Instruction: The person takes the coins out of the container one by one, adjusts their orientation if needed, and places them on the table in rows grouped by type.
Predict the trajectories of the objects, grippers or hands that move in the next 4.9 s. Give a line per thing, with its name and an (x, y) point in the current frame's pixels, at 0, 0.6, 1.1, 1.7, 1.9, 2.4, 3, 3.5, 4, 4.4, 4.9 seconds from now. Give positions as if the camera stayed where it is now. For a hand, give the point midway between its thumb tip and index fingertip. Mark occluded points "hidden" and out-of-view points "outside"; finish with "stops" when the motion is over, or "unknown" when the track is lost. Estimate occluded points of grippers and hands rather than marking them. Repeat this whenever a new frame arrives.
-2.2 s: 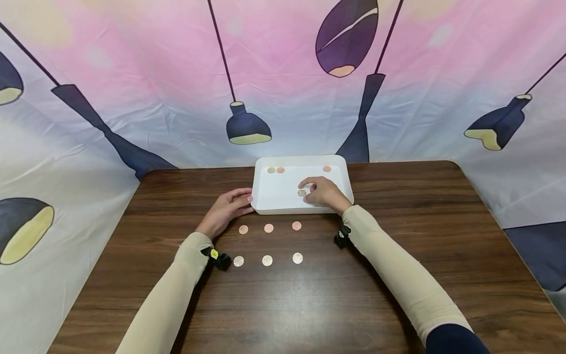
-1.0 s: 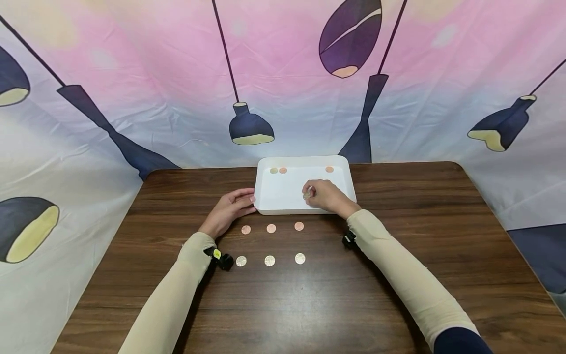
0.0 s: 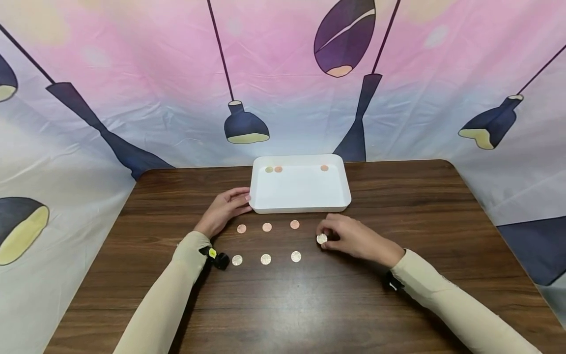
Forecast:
gold coin: (322, 238) (325, 251) stops
copper coin: (325, 167) (325, 167) (325, 167) (325, 167) (325, 167) (325, 167) (324, 169) (309, 177) (299, 183) stops
right hand: (313, 242) (318, 257) (319, 257) (320, 257) (316, 234) (309, 188) (312, 176) (300, 182) (293, 186) (295, 183) (290, 188)

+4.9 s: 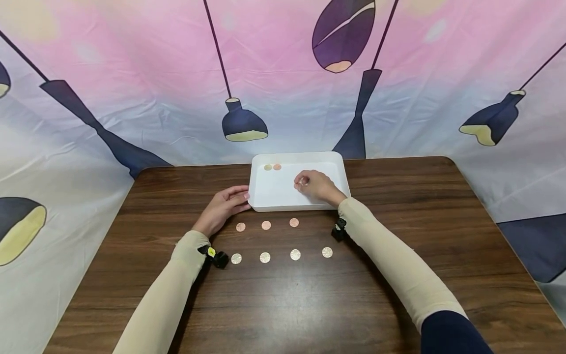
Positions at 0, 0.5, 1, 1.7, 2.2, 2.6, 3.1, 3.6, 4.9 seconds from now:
copper coin: (298, 185) (298, 191) (300, 191) (299, 190) (298, 191) (309, 193) (322, 219) stops
right hand: (289, 186) (291, 192) (292, 193) (289, 190) (290, 192) (301, 195) (314, 221) stops

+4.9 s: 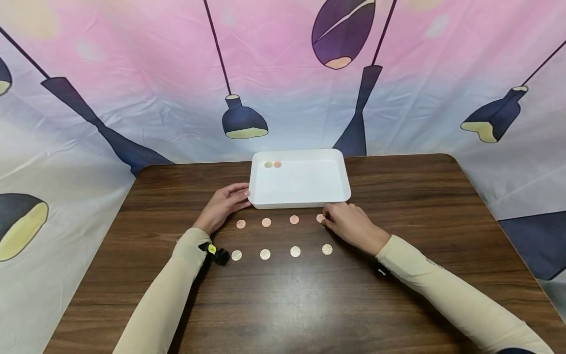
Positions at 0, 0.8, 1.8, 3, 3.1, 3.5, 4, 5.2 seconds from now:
copper coin: (278, 164) (278, 164) (277, 165) (292, 176) (293, 176) (295, 180) (295, 184) (299, 184)
right hand: (316, 221) (301, 184) (270, 172) (289, 185) stops

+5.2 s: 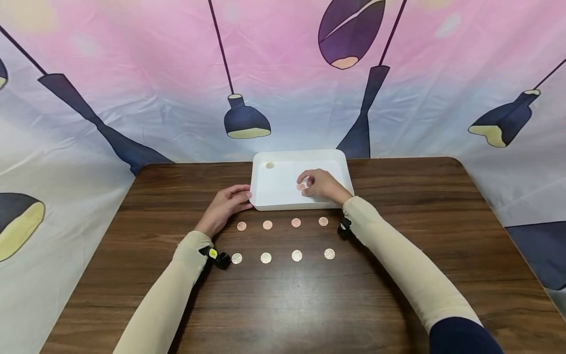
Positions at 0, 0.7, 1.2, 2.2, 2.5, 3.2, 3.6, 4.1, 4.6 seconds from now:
copper coin: (302, 186) (302, 188) (312, 190) (356, 218) (356, 219) (356, 220) (356, 220) (356, 220) hidden
right hand: (293, 190) (294, 190) (302, 191) (348, 222) (348, 222) (349, 220) (348, 192) (304, 174) (268, 176)

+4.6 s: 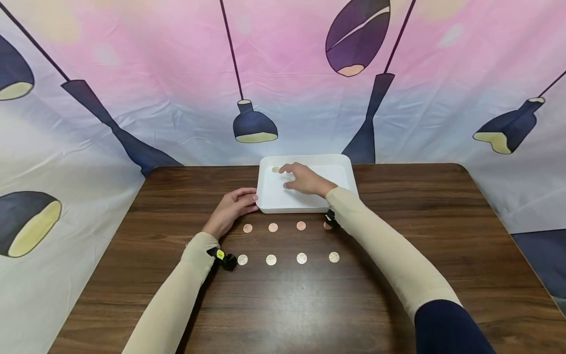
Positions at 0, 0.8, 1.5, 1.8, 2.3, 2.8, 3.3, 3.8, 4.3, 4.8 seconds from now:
gold coin: (276, 170) (285, 178) (303, 185) (305, 189) (306, 190) (306, 190) (307, 192) stops
right hand: (275, 179) (279, 184) (301, 194) (301, 195) (301, 192) (298, 192) (300, 195) (298, 194) stops

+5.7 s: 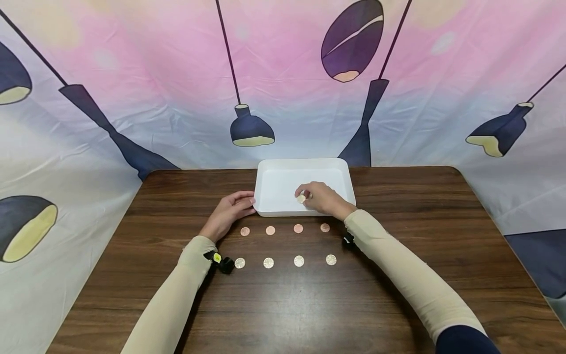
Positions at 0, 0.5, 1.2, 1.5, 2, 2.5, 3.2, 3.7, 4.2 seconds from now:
gold coin: (301, 199) (301, 200) (307, 199) (313, 205) (339, 220) (363, 244) (365, 255) stops
right hand: (293, 200) (293, 201) (299, 201) (305, 206) (331, 223) (356, 248) (359, 258) (359, 259) (355, 246)

